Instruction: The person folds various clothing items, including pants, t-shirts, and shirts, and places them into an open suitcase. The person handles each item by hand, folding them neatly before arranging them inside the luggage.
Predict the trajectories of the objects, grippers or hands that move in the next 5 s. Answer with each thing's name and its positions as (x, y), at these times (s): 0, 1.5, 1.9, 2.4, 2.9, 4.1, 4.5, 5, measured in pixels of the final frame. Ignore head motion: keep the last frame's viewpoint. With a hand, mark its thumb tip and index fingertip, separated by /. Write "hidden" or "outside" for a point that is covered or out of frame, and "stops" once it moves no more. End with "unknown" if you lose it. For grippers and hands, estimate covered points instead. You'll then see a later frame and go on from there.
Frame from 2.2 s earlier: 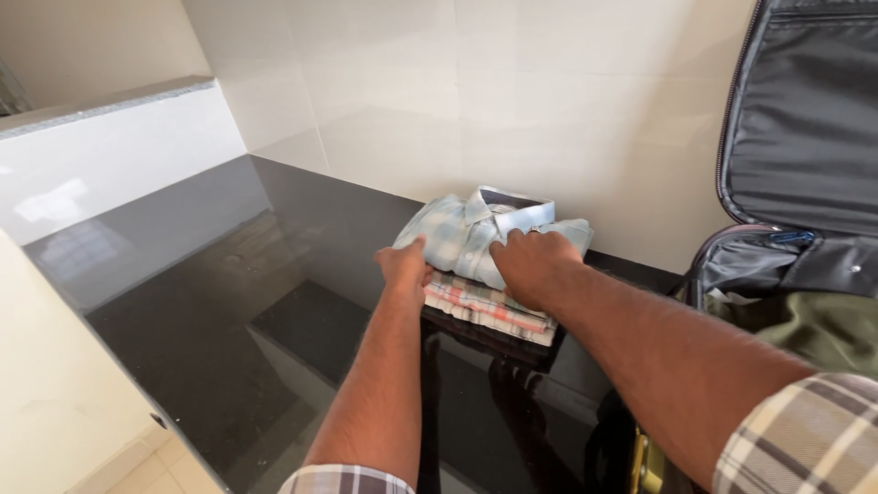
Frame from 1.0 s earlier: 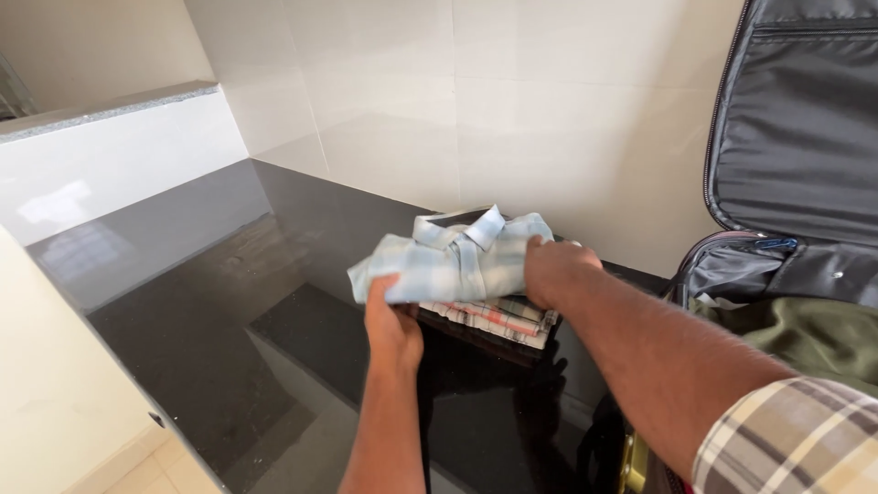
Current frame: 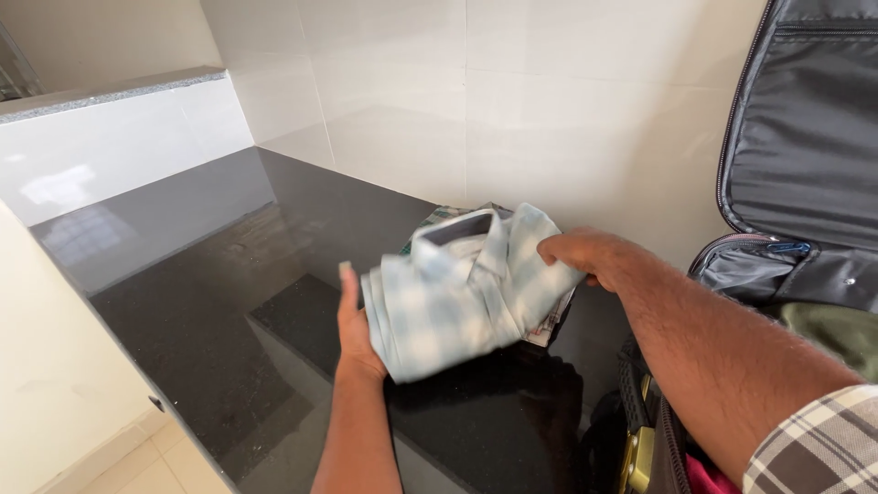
light blue plaid shirt: (469, 292) (490, 285) (571, 260) outside outside outside outside outside
left hand: (346, 272)/(403, 276) (414, 280)/(417, 284) (463, 227)/(462, 233) (694, 187)/(676, 196) outside outside outside outside
right hand: (542, 255)/(557, 261) (554, 227)/(570, 220) (672, 192)/(676, 192) outside outside unknown

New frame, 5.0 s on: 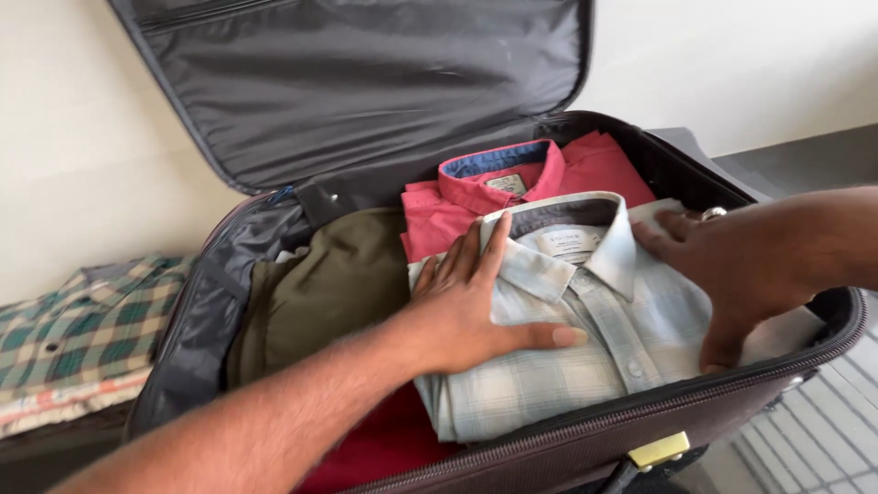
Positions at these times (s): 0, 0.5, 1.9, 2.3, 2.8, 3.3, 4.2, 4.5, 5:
light blue plaid shirt: (604, 318) (598, 322) (568, 319) (554, 308) (556, 307) (564, 308) (564, 308) hidden hidden
left hand: (561, 344)/(495, 215) (560, 358)/(495, 207) (403, 260)/(400, 258) (404, 274)/(404, 269) (421, 269)/(413, 276) (374, 231)/(378, 243) (25, 332)/(41, 316) outside (40, 393)/(44, 352)
right hand: (716, 382)/(647, 218) (714, 394)/(639, 232) (440, 286)/(413, 256) (425, 274)/(435, 262) (430, 262)/(432, 260) (409, 236)/(404, 236) (71, 327)/(97, 297) outside/(7, 337) (42, 358)/(44, 336)

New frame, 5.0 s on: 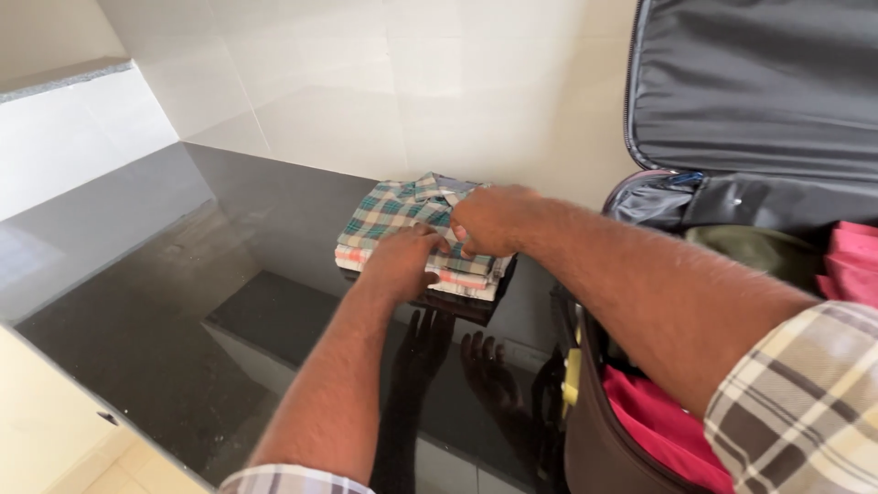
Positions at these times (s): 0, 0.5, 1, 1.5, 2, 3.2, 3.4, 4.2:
green and beige plaid shirt: (418, 217) (429, 211) (422, 207) (417, 218) (416, 219) (407, 232) (419, 240) (426, 253)
left hand: (431, 282)/(443, 251) (454, 249)/(453, 236) (455, 233)/(444, 225) (397, 223)/(454, 216) (406, 227)/(431, 208) (296, 284)/(349, 231) (293, 254)/(351, 221) (343, 246)/(351, 243)
right hand: (467, 260)/(466, 241) (469, 254)/(468, 233) (483, 227)/(470, 214) (451, 253)/(441, 247) (475, 157)/(500, 189) (475, 199)/(484, 200) (483, 195)/(502, 193) (472, 172)/(484, 181)

